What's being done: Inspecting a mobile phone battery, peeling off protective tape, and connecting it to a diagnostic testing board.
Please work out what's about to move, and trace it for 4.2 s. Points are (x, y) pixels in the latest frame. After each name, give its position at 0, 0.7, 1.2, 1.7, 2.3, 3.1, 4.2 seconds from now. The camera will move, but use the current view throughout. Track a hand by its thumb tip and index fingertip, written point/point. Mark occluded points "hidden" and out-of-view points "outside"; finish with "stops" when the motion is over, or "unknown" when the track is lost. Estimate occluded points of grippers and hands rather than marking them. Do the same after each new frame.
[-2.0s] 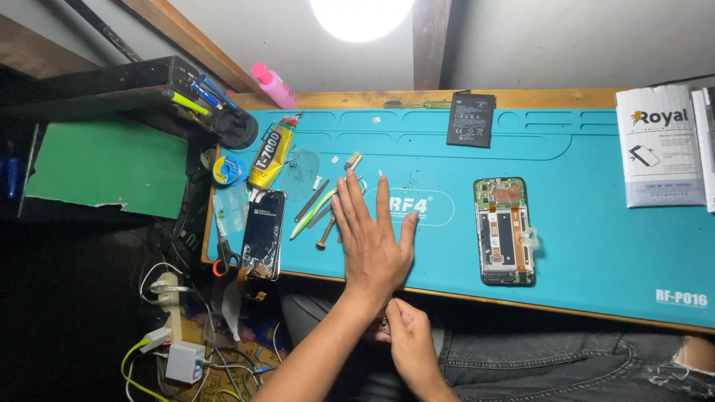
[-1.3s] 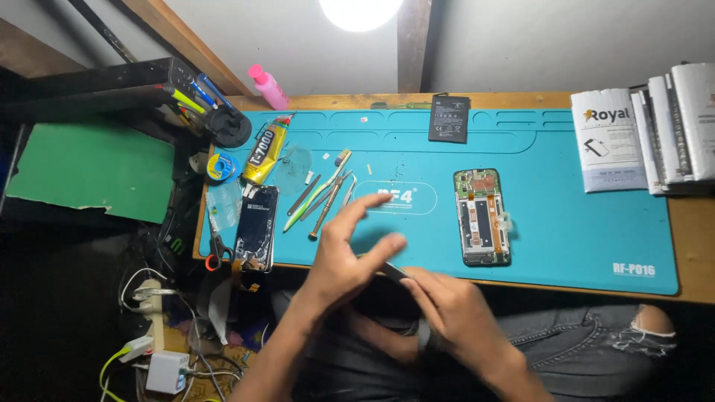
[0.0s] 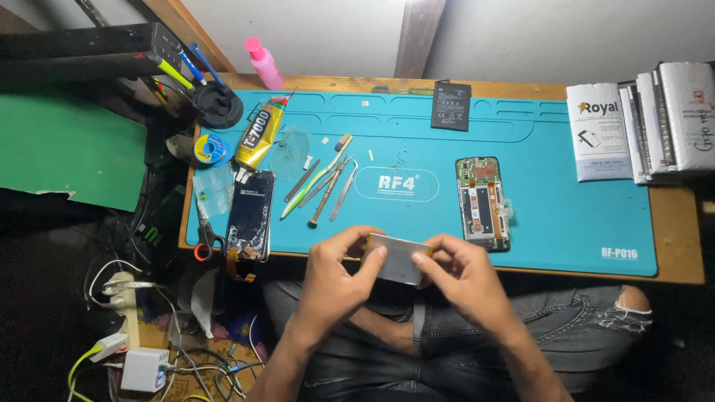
silver phone battery with yellow edge: (398, 259) (388, 281) (393, 282) (387, 289) (404, 250) (416, 235) (450, 240)
left hand: (381, 248)/(386, 240) (415, 196)/(390, 162) (417, 197)/(392, 160) (414, 193)/(392, 158) (364, 171)/(367, 172) (392, 246)/(395, 238) (426, 262)/(412, 209)
right hand: (415, 258)/(414, 261) (377, 275)/(365, 283) (383, 274)/(366, 285) (377, 285)/(365, 292) (427, 272)/(413, 250) (424, 259)/(446, 206) (462, 244)/(458, 243)

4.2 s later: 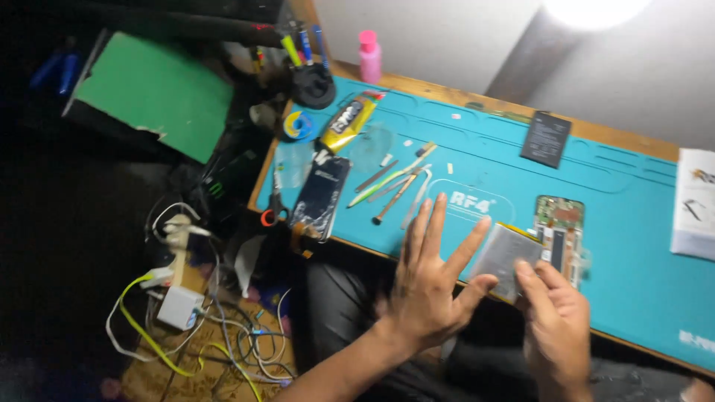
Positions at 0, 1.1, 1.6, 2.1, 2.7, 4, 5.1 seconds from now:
silver phone battery with yellow edge: (506, 260) (264, 358) (299, 320) (288, 316) (294, 315) (268, 338) (269, 340)
small blue testing board with cable: hidden hidden hidden hidden (247, 364) (232, 333) (235, 333)
left hand: (493, 278)/(487, 222) (247, 358)/(254, 359) (198, 346)/(212, 346) outside/(272, 385) (253, 384)/(246, 365) (232, 333)/(238, 328) (227, 337)/(234, 329)
right hand: (520, 267)/(514, 265) (263, 327)/(267, 331) (298, 305)/(301, 298) (286, 300)/(288, 296) (294, 299)/(294, 295) (253, 325)/(254, 317) (254, 320)/(254, 314)

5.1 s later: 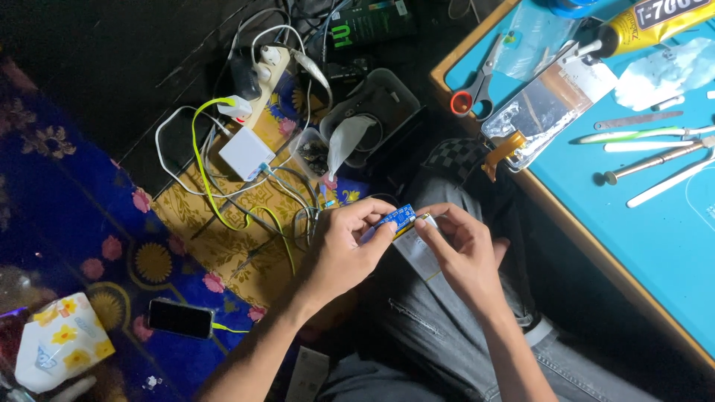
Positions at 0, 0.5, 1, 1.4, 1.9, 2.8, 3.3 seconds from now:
silver phone battery with yellow edge: (420, 249) (419, 249) (419, 250) (417, 249) (417, 250) (374, 225) (354, 220)
small blue testing board with cable: (391, 221) (390, 223) (390, 223) (389, 224) (391, 226) (347, 196) (328, 198)
left hand: (393, 223)/(400, 218) (394, 225)/(400, 221) (395, 224)/(402, 221) (393, 226)/(400, 220) (396, 230)/(401, 223) (142, 262)/(154, 246) (188, 228)/(188, 217)
right hand: (415, 219)/(410, 211) (414, 222)/(410, 214) (412, 218)/(408, 210) (411, 219)/(407, 216) (412, 220)/(410, 225) (372, 195)/(372, 198) (351, 194)/(354, 199)

